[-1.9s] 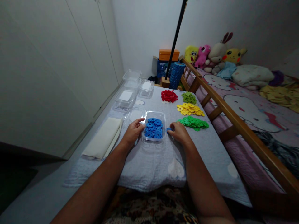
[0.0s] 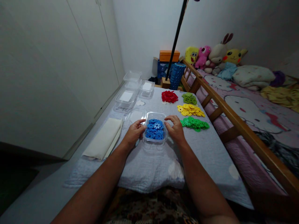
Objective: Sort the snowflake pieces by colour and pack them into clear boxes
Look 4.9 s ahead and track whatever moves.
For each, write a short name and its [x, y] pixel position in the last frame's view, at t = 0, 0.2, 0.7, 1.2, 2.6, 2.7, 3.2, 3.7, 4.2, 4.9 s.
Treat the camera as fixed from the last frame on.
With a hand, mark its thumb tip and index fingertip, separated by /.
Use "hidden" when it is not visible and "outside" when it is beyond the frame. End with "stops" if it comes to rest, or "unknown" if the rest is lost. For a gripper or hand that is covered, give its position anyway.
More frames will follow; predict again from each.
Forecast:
clear lid with white label and red mark: [136, 118] [136, 118] [136, 118] [136, 118] [138, 117] [138, 117] [145, 109] [157, 116] [158, 124] [159, 125]
left hand: [147, 127]/[146, 121] [147, 127]/[146, 121] [144, 124]/[143, 121] [147, 125]/[148, 122] [142, 125]/[142, 126] [141, 124]/[141, 126] [135, 117]/[132, 121] [146, 126]/[142, 124] [146, 135]/[147, 127] [150, 133]/[148, 126]
right hand: [165, 122]/[164, 121] [167, 122]/[166, 118] [168, 122]/[167, 119] [168, 123]/[168, 120] [169, 122]/[169, 119] [169, 122]/[170, 119] [169, 122]/[170, 118] [167, 124]/[168, 117] [169, 126]/[168, 120] [170, 126]/[170, 120]

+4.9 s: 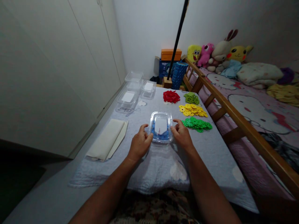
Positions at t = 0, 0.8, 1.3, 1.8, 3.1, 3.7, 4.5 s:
left hand: [152, 134]/[150, 127] [151, 129]/[150, 126] [151, 129]/[150, 126] [152, 128]/[151, 126] [151, 128]/[154, 116] [152, 125]/[154, 117] [153, 113]/[151, 118]
right hand: [171, 127]/[172, 121] [169, 129]/[171, 124] [168, 130]/[171, 124] [168, 130]/[171, 124] [168, 131]/[167, 118] [168, 131]/[166, 118] [168, 114]/[168, 119]

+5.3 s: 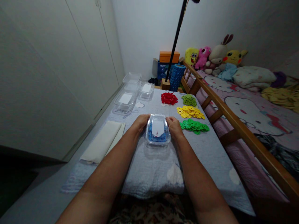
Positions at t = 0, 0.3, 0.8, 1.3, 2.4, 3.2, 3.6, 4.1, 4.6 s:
clear box of blue snowflake pieces: [157, 131] [158, 131] [158, 132] [172, 140] [149, 129] [148, 130] [147, 130] [152, 130] [158, 129]
clear lid with white label and red mark: [158, 128] [158, 128] [158, 129] [172, 135] [149, 125] [148, 126] [147, 126] [152, 126] [158, 125]
pile of bright green snowflake pieces: [194, 126] [194, 126] [194, 126] [194, 126] [186, 125] [169, 126] stops
left hand: [154, 116]/[152, 120] [153, 115]/[149, 119] [150, 127]/[148, 123] [163, 135]/[159, 129] [141, 124]/[139, 120] [140, 125]/[139, 119] [139, 125]/[138, 119] [143, 125]/[141, 119] [146, 127]/[145, 120]
right hand: [165, 117]/[165, 120] [167, 115]/[168, 120] [168, 131]/[171, 125] [182, 135]/[184, 129] [187, 122]/[188, 120] [163, 124]/[163, 123] [173, 120]/[170, 118] [169, 122]/[168, 119] [168, 124]/[170, 122]

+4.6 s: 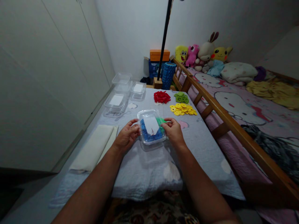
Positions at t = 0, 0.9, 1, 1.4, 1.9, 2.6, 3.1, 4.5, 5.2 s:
clear box of blue snowflake pieces: [152, 129] [193, 129] [193, 128] [192, 126] [200, 128] [210, 133] [210, 134] [213, 137] [213, 137]
clear lid with white label and red mark: [151, 125] [194, 126] [194, 125] [194, 123] [203, 125] [214, 130] [214, 131] [216, 134] [216, 134]
pile of bright green snowflake pieces: [160, 124] [160, 124] [160, 124] [160, 124] [160, 124] [160, 124] [160, 124] [153, 127] [153, 128]
left hand: [139, 128]/[137, 121] [141, 130]/[141, 123] [141, 130]/[141, 123] [140, 129]/[140, 123] [140, 129]/[140, 123] [140, 129]/[140, 123] [140, 129]/[140, 123] [139, 121]/[139, 116] [123, 109]/[123, 107]
right hand: [161, 124]/[164, 121] [204, 128]/[206, 126] unknown

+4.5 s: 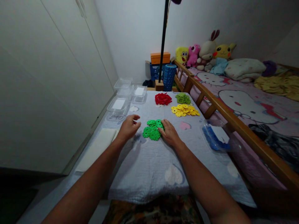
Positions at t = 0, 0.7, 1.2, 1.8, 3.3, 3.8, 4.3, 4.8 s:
empty clear plastic box: [118, 110] [121, 107] [136, 117] [138, 119] [138, 119] [141, 122] [142, 124] [141, 124]
clear lid with plain white label: [119, 104] [121, 103] [137, 112] [139, 115] [138, 115] [141, 119] stops
left hand: [140, 123]/[140, 119] [125, 113]/[125, 111] [142, 124]/[142, 123] [156, 142]/[153, 131] [144, 128]/[144, 127] [144, 129]/[138, 121] [136, 125]/[131, 118] [136, 125]/[131, 118]
right hand: [159, 128]/[160, 121] [159, 129]/[159, 122] [161, 131]/[159, 125] [159, 131]/[158, 124] [147, 122]/[148, 116] [148, 113]/[150, 111] [149, 114]/[148, 111] [149, 113]/[148, 109]

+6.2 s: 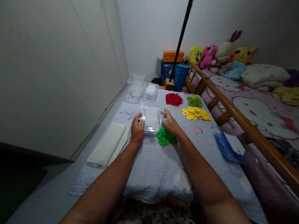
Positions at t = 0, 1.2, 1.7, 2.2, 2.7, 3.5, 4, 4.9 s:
clear lid with plain white label: [151, 118] [153, 118] [153, 118] [151, 117] [151, 116] [145, 112] [133, 109] [139, 112]
left hand: [143, 121]/[142, 113] [143, 121]/[140, 122] [145, 123]/[142, 125] [144, 122]/[141, 125] [142, 120]/[141, 124] [136, 117]/[134, 122] [125, 113]/[121, 115] [133, 117]/[132, 111]
right hand: [163, 123]/[162, 109] [162, 125]/[165, 119] [162, 124]/[165, 118] [161, 128]/[162, 117] [158, 132]/[161, 117] [158, 132]/[158, 124] [161, 132]/[160, 128] [161, 131]/[158, 128]

